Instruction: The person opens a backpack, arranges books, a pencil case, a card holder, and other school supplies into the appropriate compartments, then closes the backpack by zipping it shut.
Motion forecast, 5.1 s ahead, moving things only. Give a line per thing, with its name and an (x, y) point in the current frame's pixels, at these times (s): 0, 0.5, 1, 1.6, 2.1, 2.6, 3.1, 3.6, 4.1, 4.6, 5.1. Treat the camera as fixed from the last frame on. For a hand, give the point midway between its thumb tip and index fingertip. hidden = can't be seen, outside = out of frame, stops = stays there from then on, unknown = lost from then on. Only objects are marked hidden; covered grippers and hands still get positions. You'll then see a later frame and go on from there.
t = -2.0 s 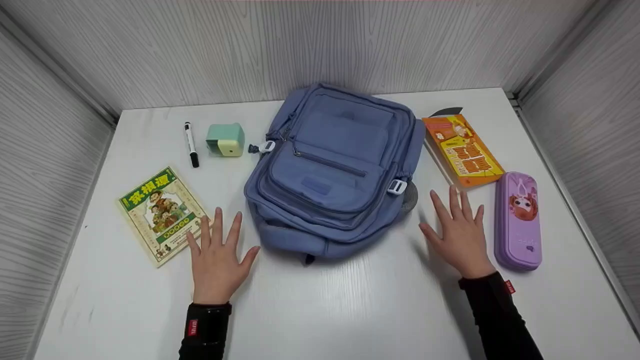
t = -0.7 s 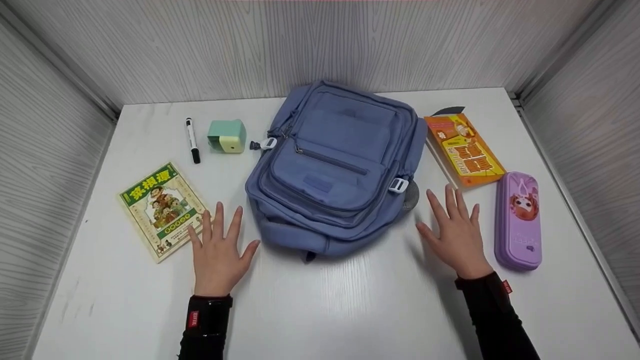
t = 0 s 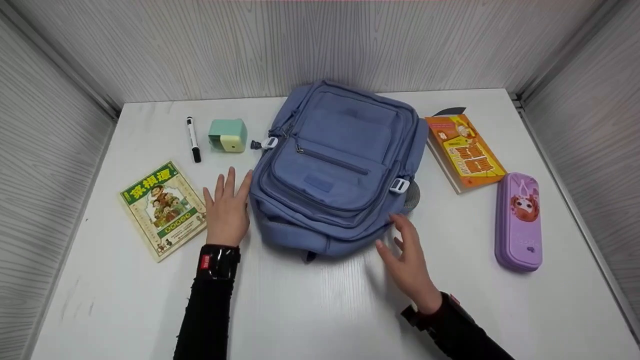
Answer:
blue backpack: (337, 168) (340, 170) (344, 179) (337, 180) (330, 178) stops
left hand: (244, 183) (257, 197) (290, 233) (323, 255) (348, 262) (367, 262) (371, 259) (293, 213) (271, 211) stops
right hand: (380, 222) (374, 228) (398, 213) (407, 194) (405, 176) (400, 163) (398, 158) (376, 167) (291, 271) (295, 265) (312, 256)

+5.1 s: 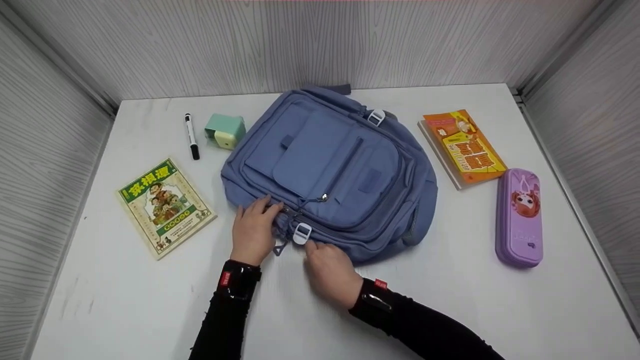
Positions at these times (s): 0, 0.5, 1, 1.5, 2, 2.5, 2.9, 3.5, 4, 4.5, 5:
left hand: (270, 210) (271, 211) (271, 212) (271, 212) (270, 211) (330, 231) (373, 245) (370, 240) (367, 249) (356, 256) (353, 256)
right hand: (312, 253) (349, 262) (385, 264) (412, 244) (420, 231) (418, 233) (406, 242) (405, 238) (419, 219) (430, 193) (428, 181)

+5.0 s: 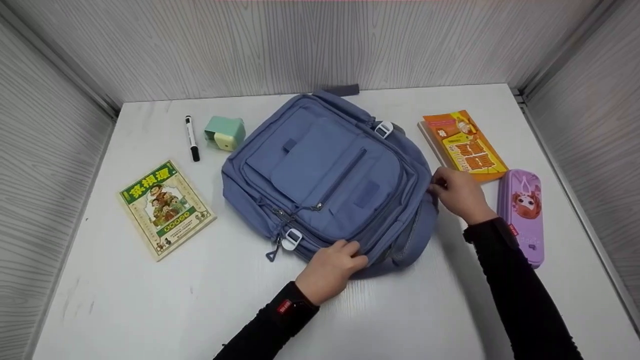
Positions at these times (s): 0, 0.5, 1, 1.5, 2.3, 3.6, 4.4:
blue backpack: (329, 180) (331, 178) (339, 176) stops
left hand: (352, 257) (334, 251) (302, 231) (284, 219) (357, 226) (351, 237) (350, 239)
right hand: (428, 182) (432, 205) (421, 227) (398, 239) (393, 240) (437, 172) (424, 145)

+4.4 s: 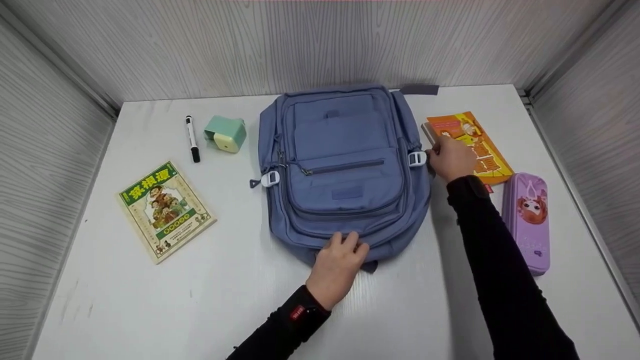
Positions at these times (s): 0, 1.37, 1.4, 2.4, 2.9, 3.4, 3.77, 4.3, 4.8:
green and cream book: (166, 211) (166, 211) (166, 211) (166, 211) (166, 211) (165, 212) (163, 210) (162, 224) (229, 289)
left hand: (352, 244) (353, 247) (353, 247) (318, 227) (151, 240) (163, 246) (161, 243) (138, 249) (174, 284)
right hand: (427, 147) (397, 226) (395, 228) (381, 227) (383, 219) (385, 196) (384, 175) (382, 165) (382, 165)

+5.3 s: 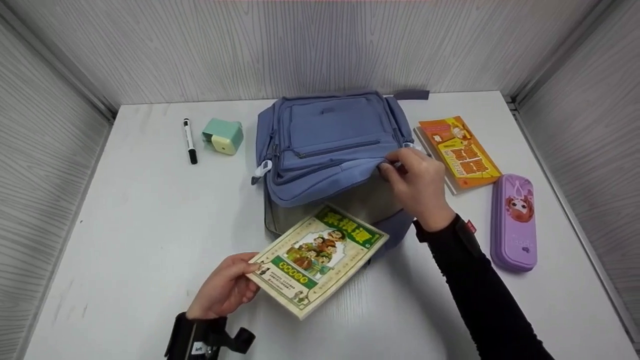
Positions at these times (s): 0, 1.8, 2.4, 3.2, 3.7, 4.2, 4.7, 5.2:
right hand: (382, 158) (377, 176) (374, 222) (446, 157) (473, 158) (467, 162) (467, 164) (486, 151)

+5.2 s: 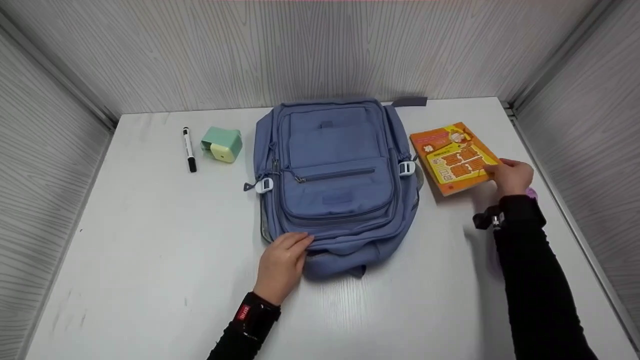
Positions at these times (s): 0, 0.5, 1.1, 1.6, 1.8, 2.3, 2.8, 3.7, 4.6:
orange book: (455, 158) (484, 147) (420, 169) (369, 208) (365, 204) (341, 170) (325, 161) (341, 186) (414, 198)
left hand: (305, 237) (307, 238) (310, 189) (321, 205) (317, 199) (289, 178) (283, 178) (308, 203) (306, 235)
right hand: (484, 158) (530, 126) (482, 121) (400, 150) (393, 144) (407, 133) (354, 183) (372, 196) (446, 212)

